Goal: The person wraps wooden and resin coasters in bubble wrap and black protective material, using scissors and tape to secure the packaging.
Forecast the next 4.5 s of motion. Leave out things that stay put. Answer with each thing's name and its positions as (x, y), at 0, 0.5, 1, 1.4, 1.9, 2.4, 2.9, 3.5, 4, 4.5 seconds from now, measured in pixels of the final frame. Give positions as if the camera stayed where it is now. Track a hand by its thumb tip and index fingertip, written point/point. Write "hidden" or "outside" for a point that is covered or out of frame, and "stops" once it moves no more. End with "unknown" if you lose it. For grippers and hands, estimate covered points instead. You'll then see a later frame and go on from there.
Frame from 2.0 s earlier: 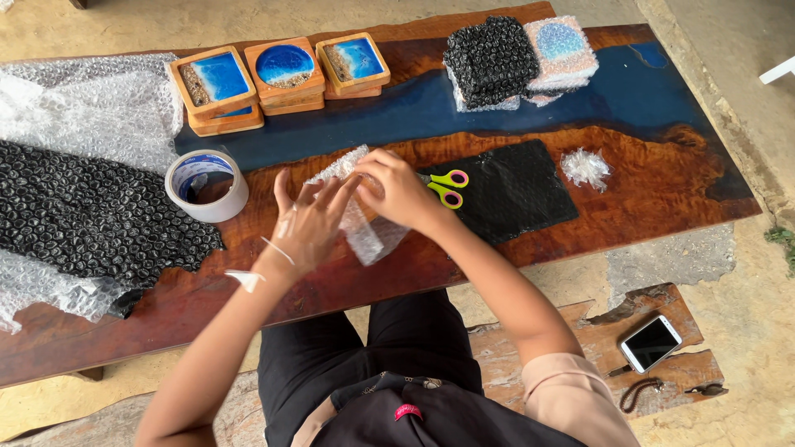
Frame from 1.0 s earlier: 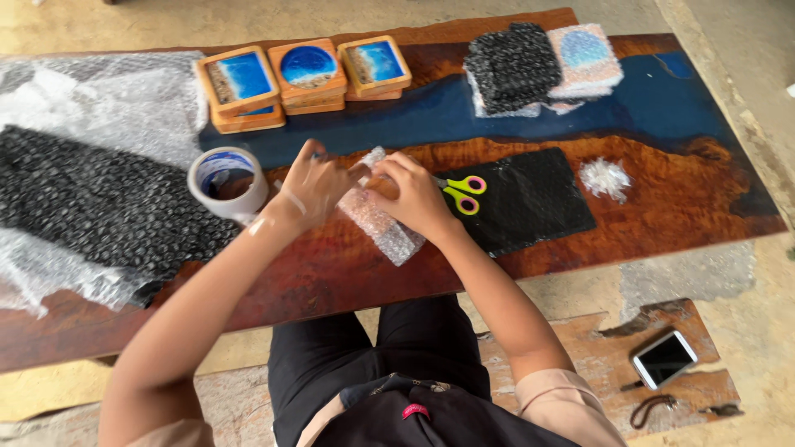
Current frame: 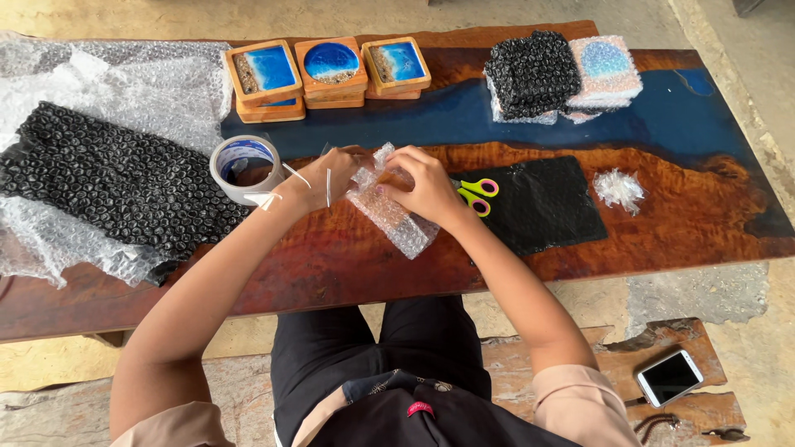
piece of clear tape: hidden hidden hidden hidden (323, 177) (393, 137) (388, 145) (386, 153) stops
left hand: (361, 187)/(362, 173) (348, 203)/(359, 172) (350, 197)/(372, 162) (354, 199)/(378, 161) (357, 193)/(371, 170) (352, 204)/(376, 165) (354, 200)/(371, 153) (349, 202)/(374, 128) (348, 204)/(375, 134) (346, 203)/(375, 147)
right hand: (381, 188)/(387, 171) (374, 192)/(373, 176) (386, 183)/(389, 169) (393, 177)/(387, 170) (333, 185)/(329, 168) (407, 140)/(414, 137) (388, 144)/(413, 123) (372, 156)/(399, 149) (368, 160)/(397, 144) (386, 162)/(398, 152)

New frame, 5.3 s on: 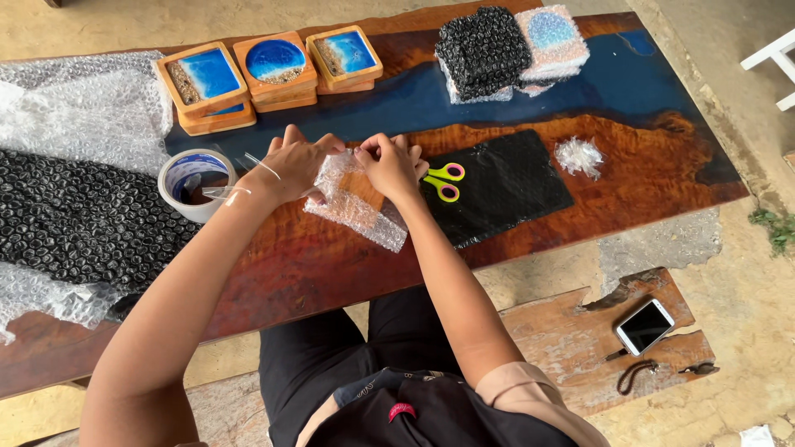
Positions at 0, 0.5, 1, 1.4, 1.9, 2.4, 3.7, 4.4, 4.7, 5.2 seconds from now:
wooden coaster in clear bubble wrap: (360, 196) (359, 193) (360, 195) (358, 188) (366, 167) stops
piece of clear tape: hidden hidden hidden hidden hidden hidden (393, 199) (370, 185) (358, 184) (360, 184)
left hand: (320, 203)/(337, 153) (320, 200)/(339, 150) (320, 201)/(337, 154) (319, 202)/(336, 155) (341, 205)/(331, 150) (348, 202)/(330, 160) (350, 205)/(334, 159) (350, 206)/(344, 191) (351, 206)/(344, 190) (358, 210)/(341, 180)
right hand: (359, 153)/(366, 153) (362, 154)/(365, 149) (360, 164)/(362, 157) (359, 224)/(355, 208) (387, 197)/(385, 182) (368, 195)/(366, 189) (393, 186)/(404, 187) (370, 185)/(379, 187) (351, 186)/(373, 191) (347, 191)/(372, 195)

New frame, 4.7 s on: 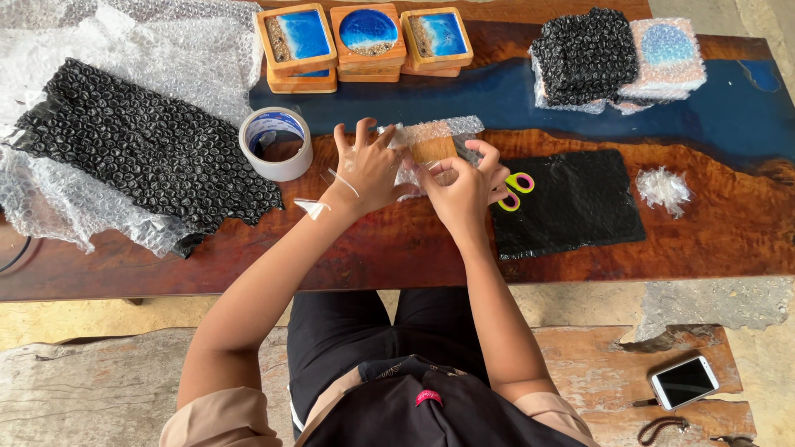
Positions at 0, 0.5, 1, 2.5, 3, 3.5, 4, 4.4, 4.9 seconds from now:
wooden coaster in clear bubble wrap: (431, 153) (431, 154) (431, 152) (409, 158) (405, 160) (404, 160) (415, 169) stops
yellow-green and pink scissors: (504, 186) (504, 186) (504, 186) (504, 186) (502, 175) (540, 183) stops
left hand: (408, 187)/(405, 170) (415, 193)/(404, 159) (415, 194)/(402, 160) (354, 171)/(371, 145) (383, 193)/(382, 167) (381, 178)/(379, 171) (381, 182)/(393, 164) (386, 213)/(398, 204) (379, 209)/(393, 197)
right hand: (415, 167)/(435, 177) (410, 171)/(432, 180) (421, 170)/(436, 180) (408, 183)/(419, 175) (486, 168)/(480, 159) (460, 153)/(440, 136) (461, 182)/(448, 167) (465, 189)/(445, 191) (450, 215)/(436, 196)

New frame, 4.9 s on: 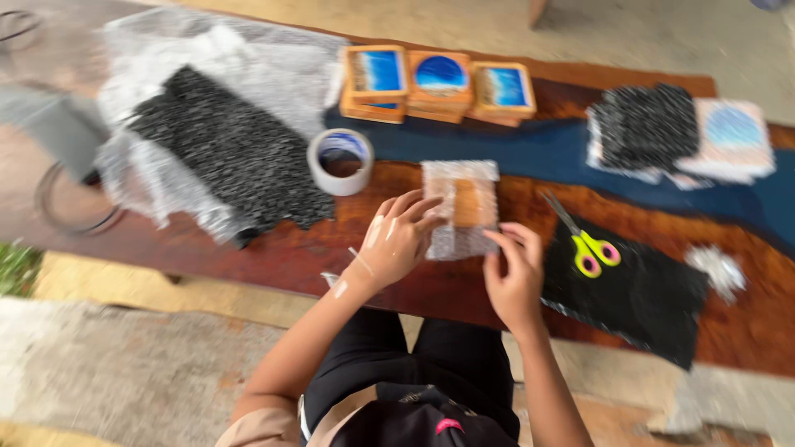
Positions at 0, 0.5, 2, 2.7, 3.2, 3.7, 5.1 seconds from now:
large black bubble wrap sheet: (231, 151) (218, 142) (302, 111) (355, 195) (320, 177) (247, 105) (247, 105)
narrow black bubble wrap strip: hidden hidden hidden (500, 202) (547, 198) (541, 249) (496, 200)
left hand: (423, 235)/(439, 226) (301, 183)/(272, 150) outside (373, 162)/(367, 139) (287, 153)/(288, 156) (204, 62)/(164, 29) (442, 179)/(445, 147)
right hand: (491, 254)/(481, 233) (585, 257)/(590, 239) (427, 421)/(489, 388) (507, 229)/(519, 228) (564, 235)/(565, 238) (571, 209)/(572, 197) (495, 196)/(508, 156)

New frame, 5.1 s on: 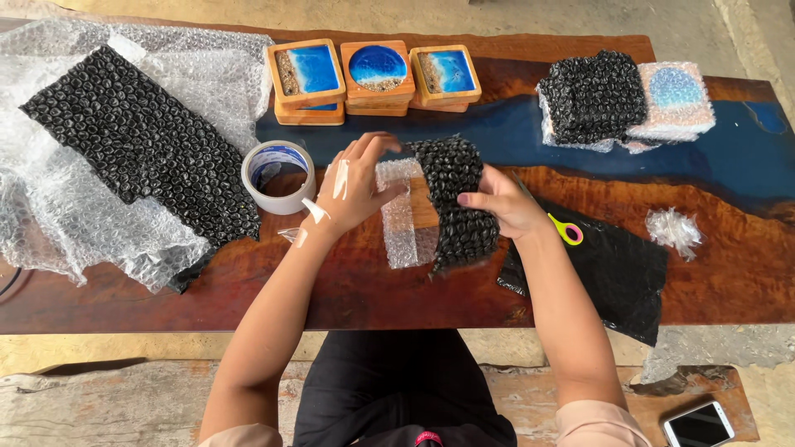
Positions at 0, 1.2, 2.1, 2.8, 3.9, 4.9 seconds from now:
wooden coaster in clear bubble wrap: (411, 211) (424, 217) (430, 216) (429, 219) (428, 194) (384, 163)
narrow black bubble wrap strip: (457, 202) (427, 226) (434, 239) (435, 240) (429, 221) (415, 217)
left hand: (398, 190)/(396, 156) (405, 175)/(413, 144) (424, 188)/(415, 147) (420, 199)/(413, 160) (432, 199)/(415, 149) (431, 191)/(427, 169)
right hand: (455, 200)/(463, 154) (451, 171)/(445, 170) (457, 179)/(447, 154) (443, 186)/(447, 153) (450, 168)/(461, 144) (402, 213)/(410, 209)

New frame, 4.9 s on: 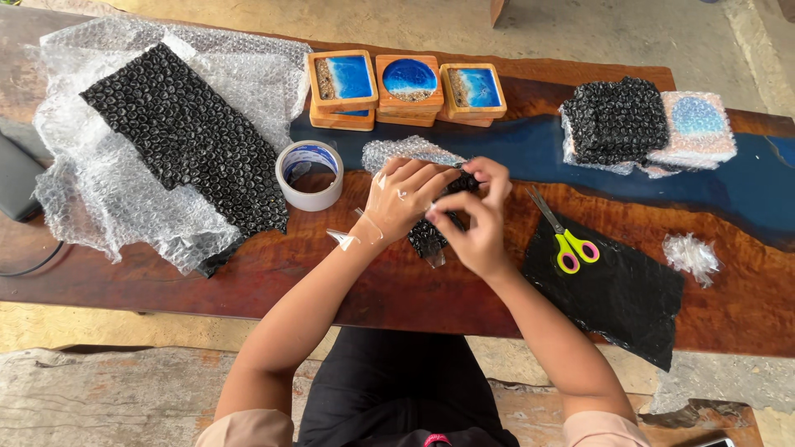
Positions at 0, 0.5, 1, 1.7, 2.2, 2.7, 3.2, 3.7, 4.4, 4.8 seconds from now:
wooden coaster in clear bubble wrap: (410, 166) (424, 147) (430, 156) (429, 150) (429, 146) (430, 145) (438, 178) (435, 199) (434, 208) (439, 198)
narrow black bubble wrap strip: (439, 217) (445, 208) (452, 211) (451, 209) (452, 206) (450, 203) (447, 184) (441, 214) (436, 178) (424, 94)
piece of clear tape: (431, 209) (477, 154) (459, 170) (452, 178) (449, 168) hidden hidden hidden hidden hidden
left hand: (456, 193)/(452, 173) (441, 188)/(451, 181) (446, 186)/(453, 187) (443, 179)/(450, 193) (439, 184)/(447, 187) (436, 180)/(440, 183) (411, 144)/(386, 119) (394, 162)/(409, 144) (404, 206)/(406, 200) (400, 205)/(414, 201)
right hand: (426, 212)/(435, 209) (483, 155)/(483, 150) (461, 173)/(466, 171) (448, 182)/(469, 167) (475, 159)/(444, 158) (492, 159)/(452, 145) (449, 174)/(460, 146) (451, 191)/(463, 181) (451, 196)/(447, 190) (467, 100)/(471, 89)

